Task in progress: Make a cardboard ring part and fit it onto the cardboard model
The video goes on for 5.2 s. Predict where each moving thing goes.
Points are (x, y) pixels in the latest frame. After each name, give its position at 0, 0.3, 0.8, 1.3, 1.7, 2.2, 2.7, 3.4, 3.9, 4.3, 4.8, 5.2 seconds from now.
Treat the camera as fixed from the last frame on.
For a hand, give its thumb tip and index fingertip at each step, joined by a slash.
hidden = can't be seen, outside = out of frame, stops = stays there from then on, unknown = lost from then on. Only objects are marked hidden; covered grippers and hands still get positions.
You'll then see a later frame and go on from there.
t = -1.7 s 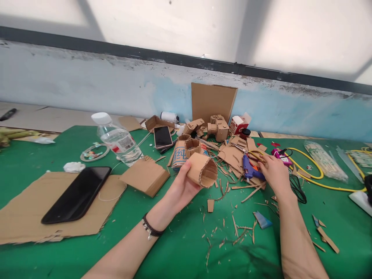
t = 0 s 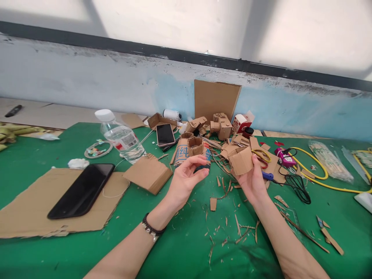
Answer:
cardboard ring: (241, 161) (242, 161) (231, 165) (216, 172) (216, 174) (216, 173) (215, 177) (212, 170) (216, 179) (217, 209) (222, 207) (202, 167)
red and yellow handled scissors: (259, 155) (259, 155) (259, 155) (259, 155) (259, 155) (259, 155) (257, 155) (279, 135) (248, 166) (230, 175) (247, 166) (249, 169)
left hand: (210, 171)/(205, 165) (209, 169)/(206, 167) (212, 177)/(215, 165) (220, 191)/(210, 155) (220, 189)/(212, 157) (218, 188)/(213, 157) (208, 174)/(207, 154) (217, 185)/(209, 154) (204, 166)/(204, 162) (217, 173)/(216, 169) (230, 238)/(236, 196) (193, 152)/(206, 154)
right hand: (253, 153)/(242, 152) (252, 154)/(238, 153) (242, 157)/(228, 156) (225, 178)/(220, 160) (222, 185)/(215, 169) (221, 184)/(214, 168) (262, 159)/(260, 157) (276, 145)/(279, 142) (247, 184)/(237, 162) (223, 180)/(231, 170) (238, 170)/(242, 163) (236, 171)/(240, 163)

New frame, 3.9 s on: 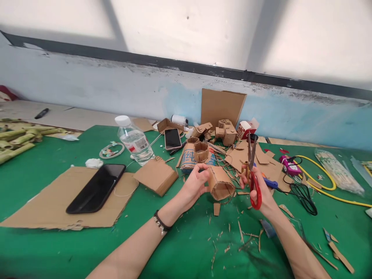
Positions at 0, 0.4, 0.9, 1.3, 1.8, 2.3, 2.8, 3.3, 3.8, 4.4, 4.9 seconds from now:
cardboard ring: (220, 184) (220, 214) (225, 213) (207, 172) (212, 167) (208, 163) (208, 164) (209, 166) (208, 165) (210, 166) (213, 167)
red and yellow handled scissors: (252, 172) (234, 180) (250, 172) (250, 174) (230, 183) (226, 183) (226, 185) (236, 186) (225, 183) (227, 184) (236, 179)
left hand: (209, 171)/(209, 167) (221, 178)/(221, 174) (233, 244)/(239, 201) (200, 156)/(211, 159) (205, 155)/(210, 154) (199, 157)/(200, 153) (199, 159)/(199, 155) (202, 159)/(201, 156) (199, 159)/(201, 155) (200, 159)/(203, 155) (201, 163)/(206, 155)
right hand: (250, 190)/(241, 168) (226, 185)/(235, 176) (242, 176)/(245, 169) (240, 177)/(243, 169) (229, 188)/(234, 174) (227, 190)/(230, 177) (228, 189)/(228, 182) (229, 188)/(231, 181) (220, 196)/(227, 178) (229, 189)/(230, 184) (225, 191)/(229, 186)

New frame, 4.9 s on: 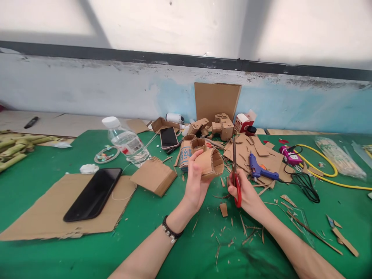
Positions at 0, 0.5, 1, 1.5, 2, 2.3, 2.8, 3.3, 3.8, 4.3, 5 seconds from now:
cardboard ring: (210, 164) (226, 175) (219, 177) (222, 184) (224, 187) (224, 189) (221, 188) (229, 200) (223, 179) (213, 168) (216, 173)
red and yellow handled scissors: (235, 174) (249, 169) (250, 169) (245, 172) (245, 174) (246, 176) (247, 176) (244, 175) (240, 180) (247, 173) (241, 173)
left hand: (197, 161)/(202, 151) (235, 199)/(218, 157) (228, 196)/(214, 159) (230, 209)/(222, 165) (231, 217)/(222, 169) (231, 220)/(223, 170) (228, 220)/(224, 170) (233, 219)/(233, 181) (214, 174)/(215, 163) (220, 185)/(211, 153) (221, 194)/(215, 157)
right hand: (225, 187)/(229, 182) (241, 177)/(232, 168) (242, 172)/(244, 167) (243, 179)/(247, 170) (243, 179)/(248, 174) (247, 177)/(252, 178) (250, 178)/(251, 178) (241, 184)/(247, 178) (229, 182)/(234, 179) (235, 178)/(239, 173) (237, 177)/(244, 180)

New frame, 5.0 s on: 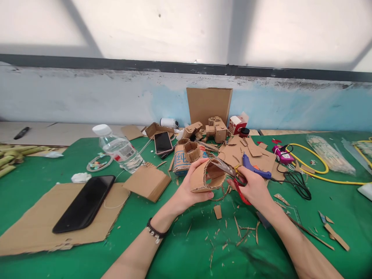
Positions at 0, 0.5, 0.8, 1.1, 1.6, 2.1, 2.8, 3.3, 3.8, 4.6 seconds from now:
cardboard ring: (208, 175) (207, 176) (208, 184) (208, 187) (207, 179) (211, 184) (206, 174) (206, 173) (190, 160) hidden
red and yellow handled scissors: (234, 174) (236, 174) (235, 176) (235, 178) (235, 176) (235, 176) (233, 176) (232, 177) (236, 174) (229, 182)
left hand: (212, 196)/(207, 160) (208, 196)/(208, 161) (207, 203)/(213, 168) (201, 202)/(216, 179) (203, 195)/(207, 163) (205, 202)/(211, 168) (214, 195)/(204, 159) (214, 191)/(204, 159) (190, 169)/(196, 156) unknown
right hand: (229, 178)/(237, 181) (232, 177)/(240, 179) (230, 180)/(236, 175) (231, 179)/(240, 182) (229, 180)/(236, 176) (230, 177)/(240, 183) (224, 184)/(235, 182) (225, 180)/(236, 185) (227, 181)/(235, 175) (225, 184)/(235, 186)

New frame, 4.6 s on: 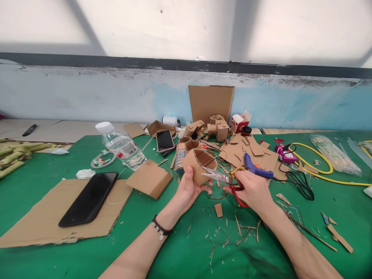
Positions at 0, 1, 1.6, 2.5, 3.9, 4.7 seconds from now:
red and yellow handled scissors: (230, 181) (228, 180) (224, 194) (221, 184) (226, 182) (226, 183)
right hand: (226, 183)/(236, 184) (220, 188)/(230, 183) (215, 194)/(224, 198) (215, 189)/(225, 189) (221, 186)/(232, 185) (221, 185)/(233, 186)

